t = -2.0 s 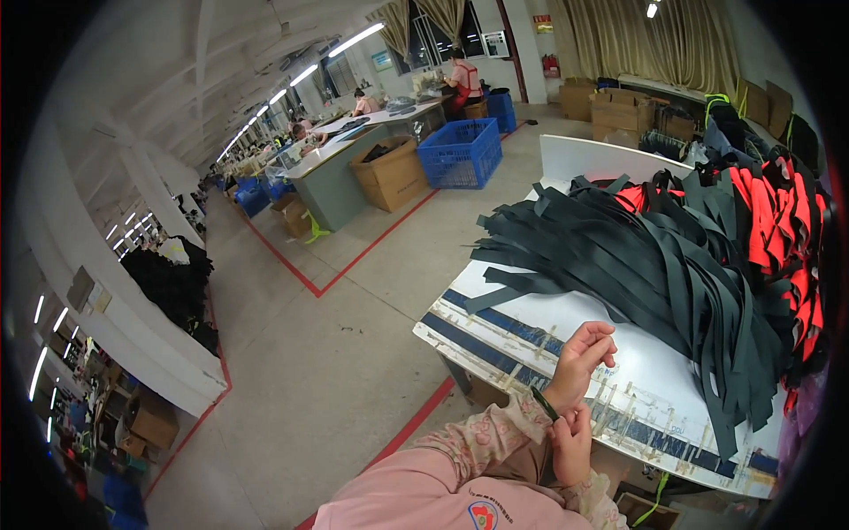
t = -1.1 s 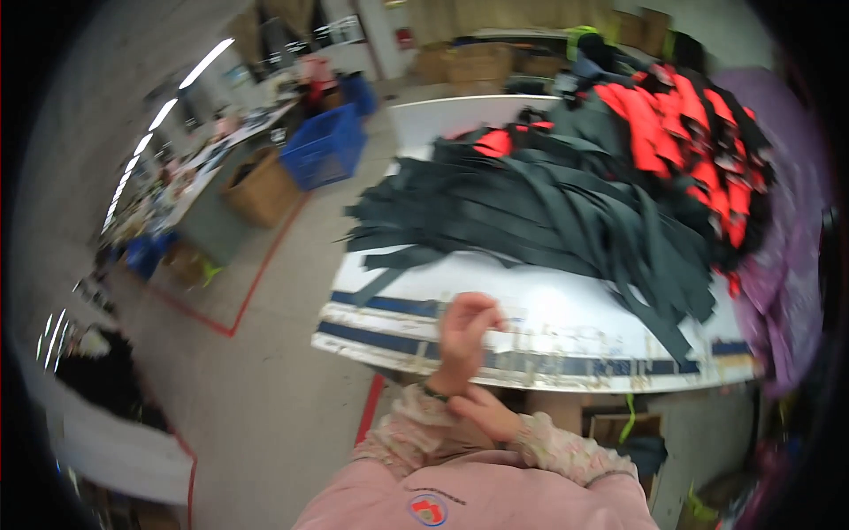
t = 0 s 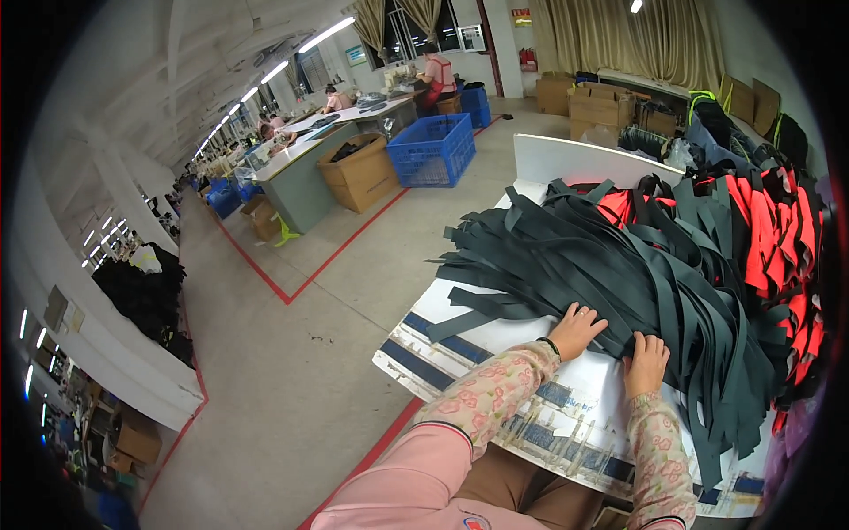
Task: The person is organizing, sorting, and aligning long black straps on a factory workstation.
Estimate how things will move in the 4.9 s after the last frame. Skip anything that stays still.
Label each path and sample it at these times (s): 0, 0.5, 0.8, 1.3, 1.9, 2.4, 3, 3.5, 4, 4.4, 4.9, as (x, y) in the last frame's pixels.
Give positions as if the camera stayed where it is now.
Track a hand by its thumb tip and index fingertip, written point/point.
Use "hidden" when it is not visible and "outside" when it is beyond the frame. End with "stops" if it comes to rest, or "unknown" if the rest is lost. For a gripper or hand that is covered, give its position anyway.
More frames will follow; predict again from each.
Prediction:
bundle of long black straps: hidden hidden hidden hidden (619, 313) (611, 322) (614, 327) (613, 320) (628, 306) (691, 274) (818, 288)
left hand: (587, 338)/(605, 322) (587, 342)/(602, 328) (585, 347)/(601, 335) (571, 345)/(590, 329) (596, 360)/(600, 345) (593, 371)/(597, 357) (600, 362)/(606, 346) (611, 324)/(618, 316) (607, 355)/(608, 314) (603, 362)/(618, 321) (590, 359)/(606, 319)
right hand: (630, 362)/(641, 332) (624, 363)/(629, 344) (620, 358)/(623, 345) (618, 348)/(620, 343) (634, 333)/(634, 325) (616, 359)/(625, 318) (621, 356)/(626, 324) (620, 351)/(633, 310) (639, 343)/(646, 301) (713, 298)/(720, 254) unknown

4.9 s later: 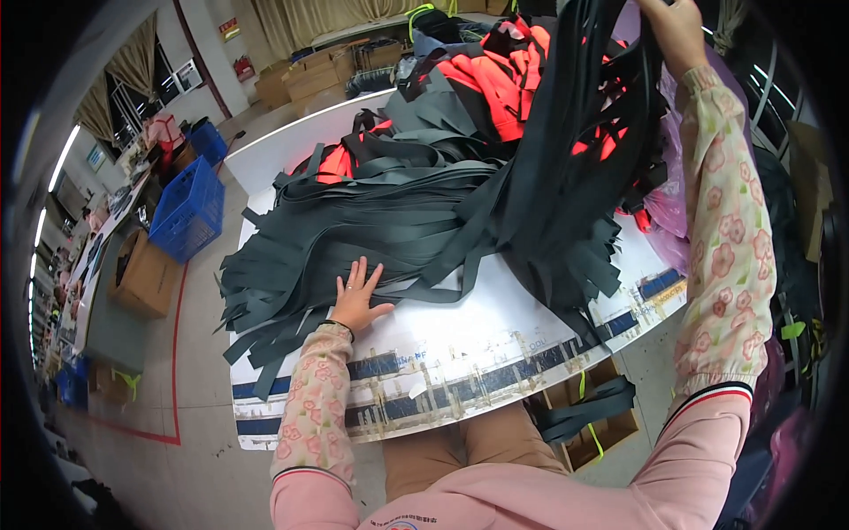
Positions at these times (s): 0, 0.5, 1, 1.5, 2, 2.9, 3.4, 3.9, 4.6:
bundle of long black straps: (590, 93) (674, 110) (680, 136) (730, 169) (761, 212) (753, 209) (776, 237) (804, 279) (774, 343)
left hand: (392, 311)/(380, 268) (390, 308)/(378, 265) (462, 319)/(463, 306) (444, 305)/(438, 293) (398, 283)/(391, 279) (443, 295)/(436, 287) (416, 276)/(414, 266) (530, 288)/(518, 306) (559, 297)/(547, 313)

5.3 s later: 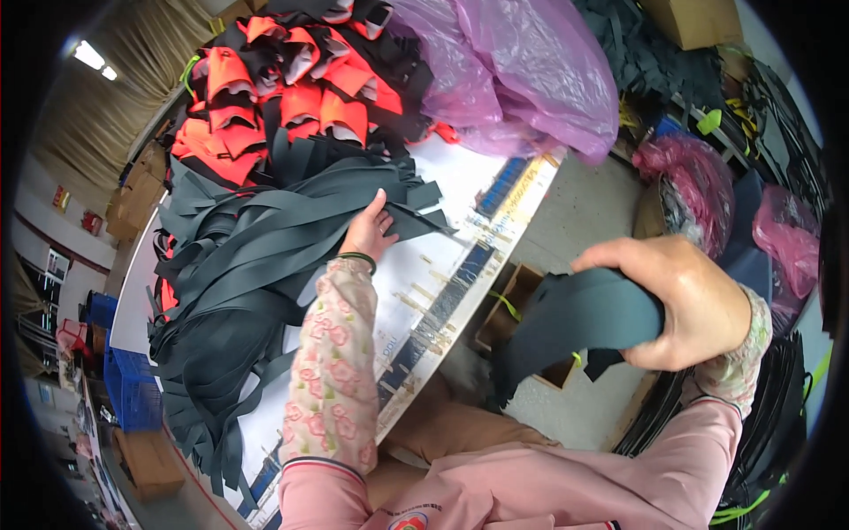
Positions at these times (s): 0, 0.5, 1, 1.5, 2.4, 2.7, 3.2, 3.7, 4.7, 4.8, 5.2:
bundle of long black straps: (597, 311) (539, 327) (538, 275) outside (819, 264) (491, 516) outside outside outside stops
left hand: (382, 192)/(387, 204) (548, 371)/(520, 256) (510, 414)/(506, 371) (553, 506)/(551, 435) (482, 442)/(462, 412) outside/(329, 518) outside outside outside outside outside
right hand: (624, 342)/(587, 270) (575, 357)/(530, 304) unknown

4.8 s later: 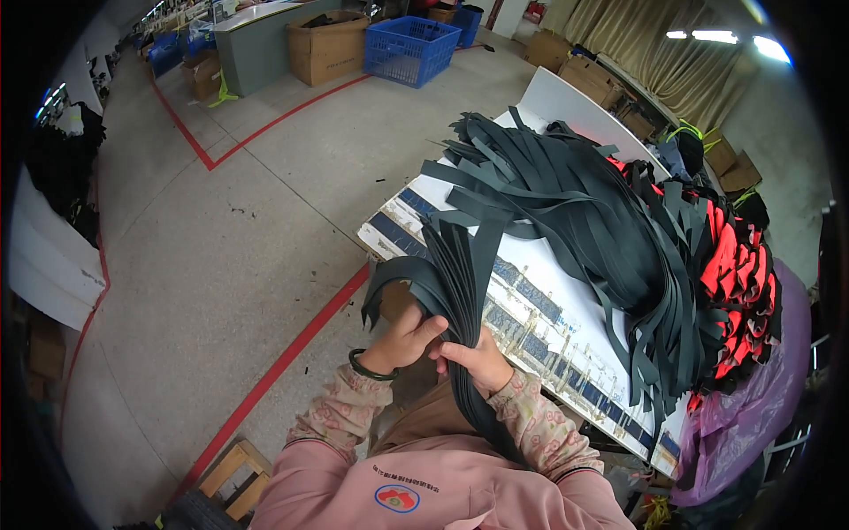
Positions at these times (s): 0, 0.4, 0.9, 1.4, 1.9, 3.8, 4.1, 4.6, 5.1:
bundle of long black straps: (460, 321) (461, 326) (445, 334) (435, 344) (449, 363) (431, 316) (444, 335) (491, 338) (495, 384)
left hand: (442, 322)/(448, 292) (439, 313)/(450, 317) (403, 278)/(430, 259) (374, 260)/(408, 236) (360, 251)/(392, 231) (403, 267)/(417, 241) (391, 270)/(424, 225) (506, 365)/(520, 286) (495, 369)/(527, 321)
right hand: (441, 347)/(436, 340) (446, 344)/(437, 338) (433, 355)/(442, 338) (446, 403)/(454, 393) (482, 371)/(473, 364) (436, 372)/(454, 334) (490, 450)/(505, 405) (451, 382)/(470, 322) (584, 289)/(598, 252)

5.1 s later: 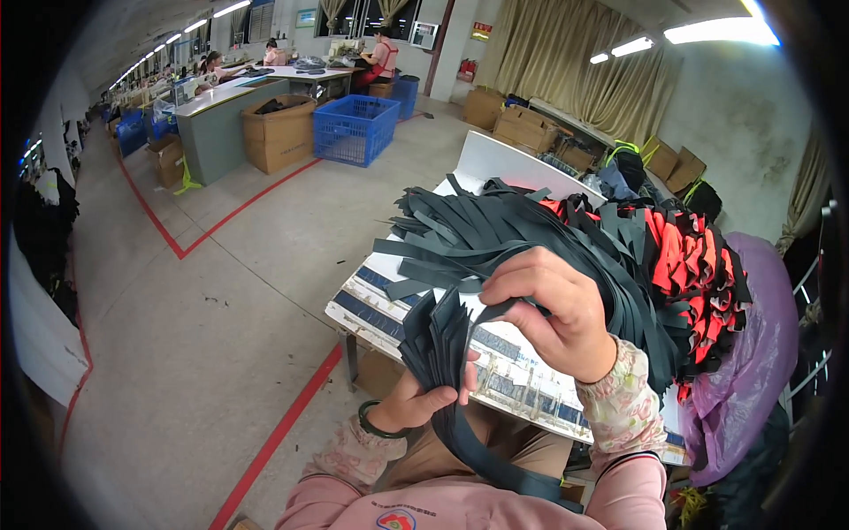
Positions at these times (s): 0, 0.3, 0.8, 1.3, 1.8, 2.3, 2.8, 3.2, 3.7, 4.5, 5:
bundle of long black straps: (448, 404) (443, 398) (436, 397) (438, 401) (439, 403) (446, 410) (448, 413) (451, 417) (456, 419) (456, 416) (470, 417)
left hand: (451, 396)/(473, 355) (438, 382)/(471, 343) (441, 382)/(468, 346) (446, 384)/(471, 349) (446, 383)/(468, 355) (458, 398)/(482, 355) (456, 396)/(480, 383) (470, 401)/(485, 382) (472, 403)/(487, 389) (427, 384)/(484, 378) (465, 382)/(501, 375)
right hand: (495, 314)/(494, 284) (460, 328)/(456, 301) (444, 335)/(415, 296) (450, 345)/(436, 309) (457, 348)/(426, 312) (475, 344)/(446, 294) (470, 364)/(444, 321) (480, 367)/(451, 324) (481, 377)/(463, 338) (491, 383)/(483, 350) (507, 360)/(475, 309)

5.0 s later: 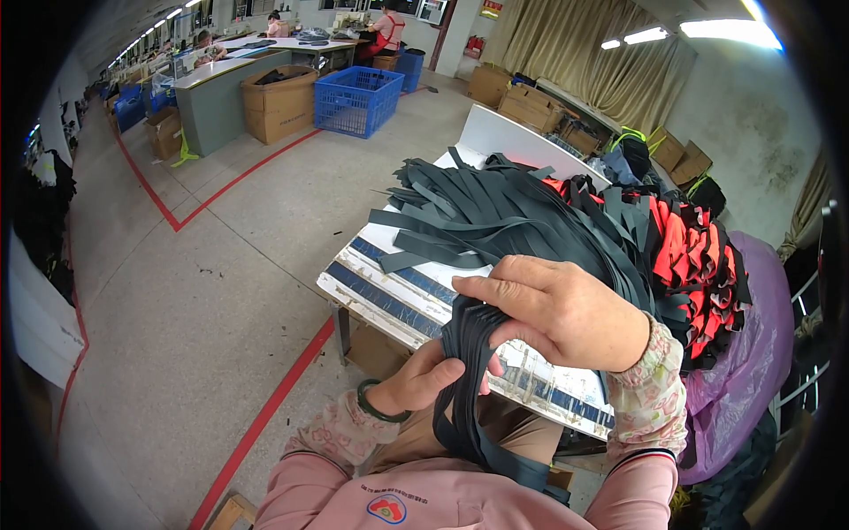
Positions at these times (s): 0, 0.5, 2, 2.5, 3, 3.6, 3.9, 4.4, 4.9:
left hand: (456, 363)/(495, 357) (451, 364)/(495, 356) (446, 363)/(493, 344) (444, 364)/(491, 354) (453, 370)/(496, 363) (457, 373)/(498, 366) (449, 375)/(498, 366) (442, 367)/(497, 362) (445, 382)/(493, 339)
right hand: (502, 342)/(470, 285) (489, 369)/(455, 309) (488, 383)/(478, 332) (487, 380)/(465, 327) (492, 372)/(468, 327) (496, 375)/(479, 332) (496, 377)/(477, 338) (497, 373)/(486, 338) (487, 383)/(474, 336)

